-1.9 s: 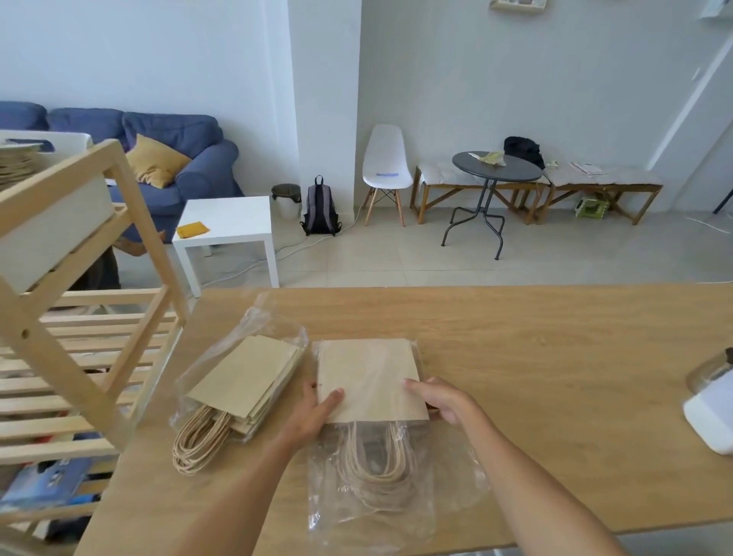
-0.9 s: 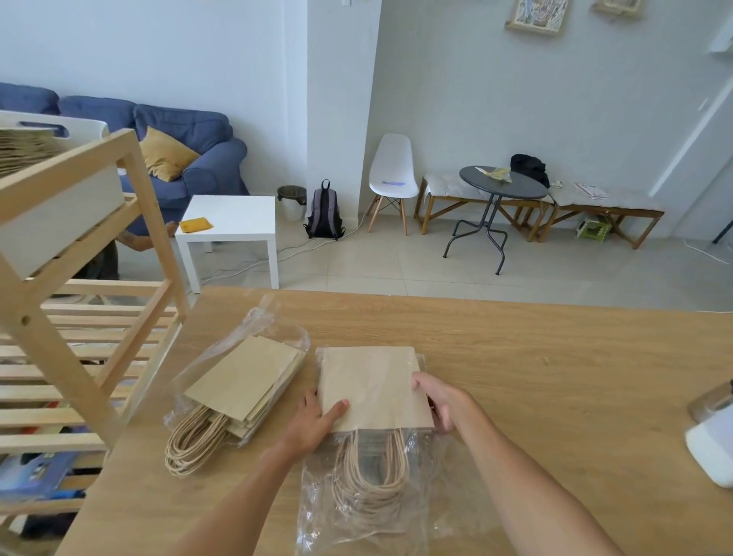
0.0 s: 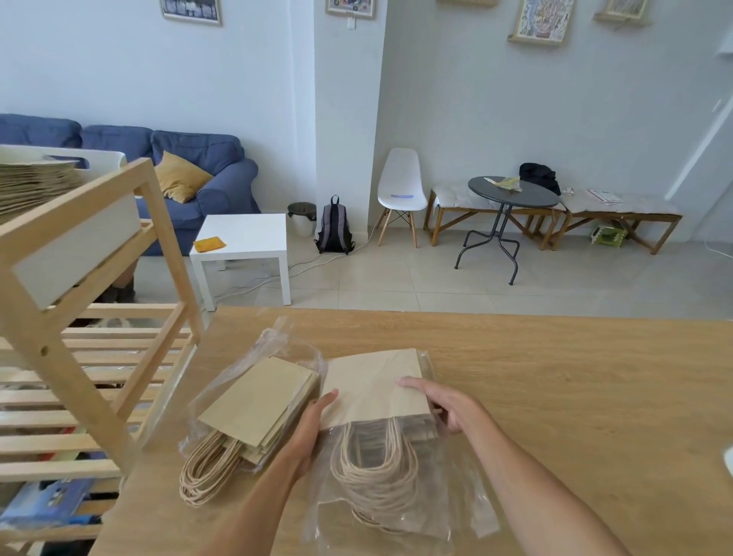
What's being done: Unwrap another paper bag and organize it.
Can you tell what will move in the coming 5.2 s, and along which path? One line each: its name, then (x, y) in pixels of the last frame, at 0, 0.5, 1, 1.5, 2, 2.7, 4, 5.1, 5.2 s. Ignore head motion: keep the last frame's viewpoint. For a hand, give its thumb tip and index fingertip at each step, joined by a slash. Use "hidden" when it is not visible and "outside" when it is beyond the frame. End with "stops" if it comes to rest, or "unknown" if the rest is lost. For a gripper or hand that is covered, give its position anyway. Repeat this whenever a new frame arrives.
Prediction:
thick stack of brown paper bags: (376, 407) (373, 405) (372, 399) (439, 434) (583, 428) (429, 440) (372, 452) (367, 465) (368, 465)
plastic pack of wide paper bags: (380, 470) (377, 446) (372, 428) (343, 410) (368, 436) outside stops
left hand: (342, 392)/(338, 403) (342, 391)/(344, 399) (340, 390)/(339, 392) (334, 391)/(325, 392) (340, 399)/(309, 376) (383, 454)/(379, 405) (318, 511)/(327, 459) (338, 495)/(312, 444) (340, 482)/(308, 439)
right hand: (393, 385)/(413, 406) (386, 392)/(402, 413) (392, 399)/(398, 411) (455, 444)/(457, 449) (613, 463)/(588, 460) (454, 442)/(446, 459) (399, 470)/(411, 443) (396, 496)/(408, 446) (395, 494)/(410, 441)

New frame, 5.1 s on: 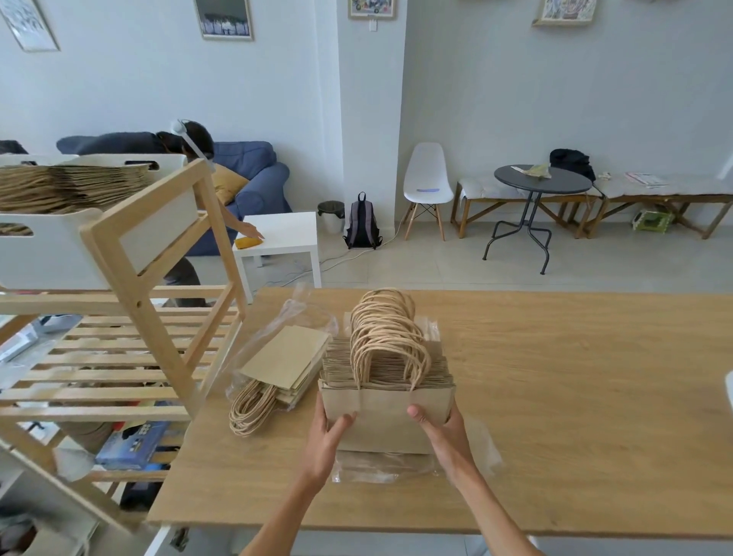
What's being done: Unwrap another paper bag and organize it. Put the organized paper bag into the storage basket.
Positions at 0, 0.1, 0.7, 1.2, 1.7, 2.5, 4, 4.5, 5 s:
thick stack of brown paper bags: (386, 395) (387, 396) (385, 388) (368, 343) (281, 306) outside outside outside outside
left hand: (362, 413)/(341, 383) (363, 403)/(338, 380) (349, 383)/(326, 371) (352, 346)/(323, 328) (247, 295)/(216, 288) outside outside outside outside
right hand: (408, 411)/(422, 386) (407, 409)/(424, 382) (401, 411)/(425, 391) (389, 347)/(405, 336) (306, 297)/(314, 279) outside outside (22, 192)/outside outside

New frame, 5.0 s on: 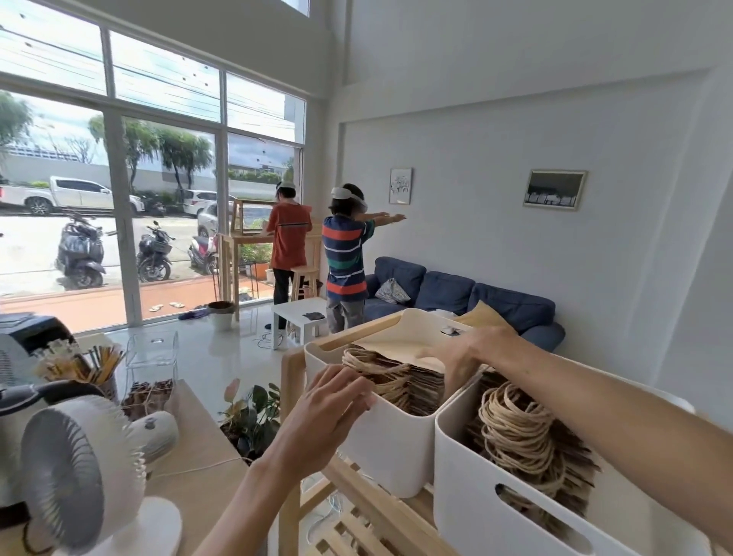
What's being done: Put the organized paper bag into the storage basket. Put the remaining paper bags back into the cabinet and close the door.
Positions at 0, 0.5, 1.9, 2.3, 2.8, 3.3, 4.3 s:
thick stack of brown paper bags: (407, 367) (408, 370) (397, 378) stops
left hand: (368, 394)/(371, 397) (367, 395)/(372, 397) outside outside outside outside unknown
right hand: (447, 402)/(420, 357) (414, 405)/(409, 347) unknown

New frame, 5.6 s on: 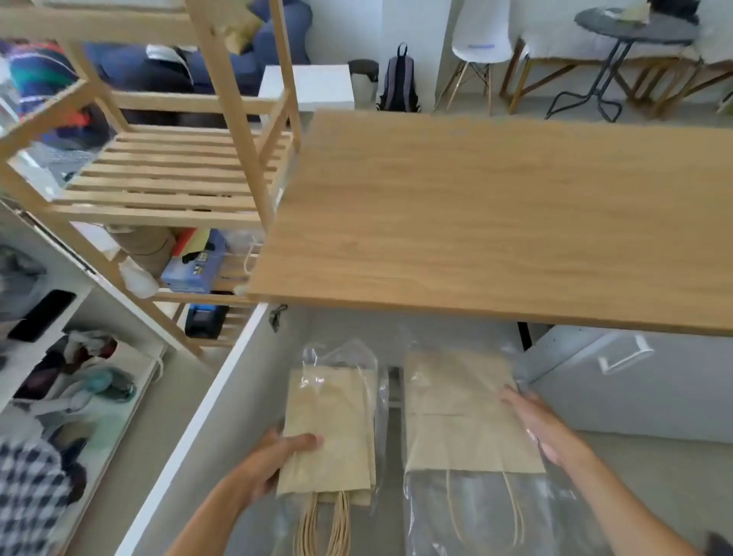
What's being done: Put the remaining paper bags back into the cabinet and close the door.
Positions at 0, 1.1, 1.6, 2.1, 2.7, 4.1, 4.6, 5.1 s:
plastic pack of wide paper bags: (470, 436) (426, 328) (429, 338) stops
plastic pack of narrow paper bags: (330, 436) (358, 323) (355, 342) stops
white cabinet door: (218, 453) (218, 453) (218, 453) (227, 507) (240, 487) (326, 409) (396, 437) (406, 393)
left hand: (327, 449)/(313, 425) (358, 319)/(332, 310) (345, 359)/(327, 336) (218, 505)/(180, 474) outside outside/(313, 505) (434, 481)/(416, 415) (467, 400)/(447, 340)
right hand: (494, 389)/(497, 382) (446, 329)/(459, 309) (445, 371)/(451, 342) (337, 397)/(321, 377) (209, 458)/(170, 431) outside/(348, 519) outside/(519, 495) (557, 483)/(542, 404)

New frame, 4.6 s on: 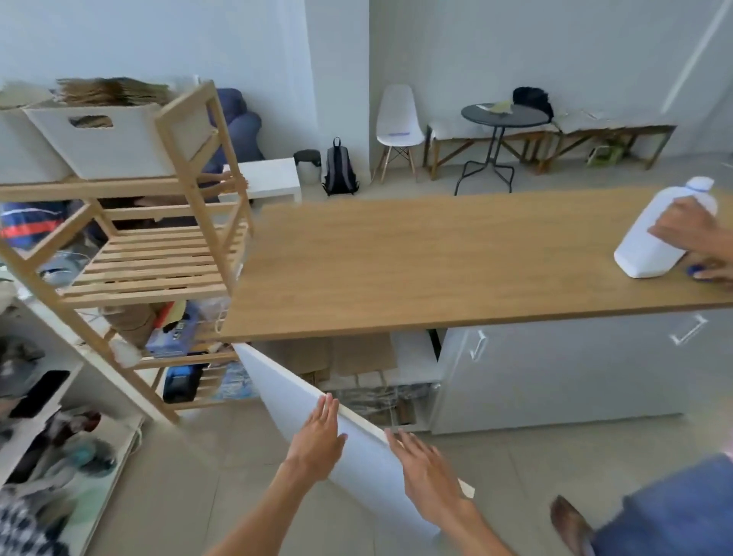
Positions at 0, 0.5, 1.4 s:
white cabinet door: (353, 449) (367, 397) (364, 375)
left hand: (343, 425)/(331, 389) (368, 380)/(352, 344) (361, 316)/(339, 302)
right hand: (417, 467)/(392, 423) (427, 422)/(418, 377) (406, 319)/(413, 293)

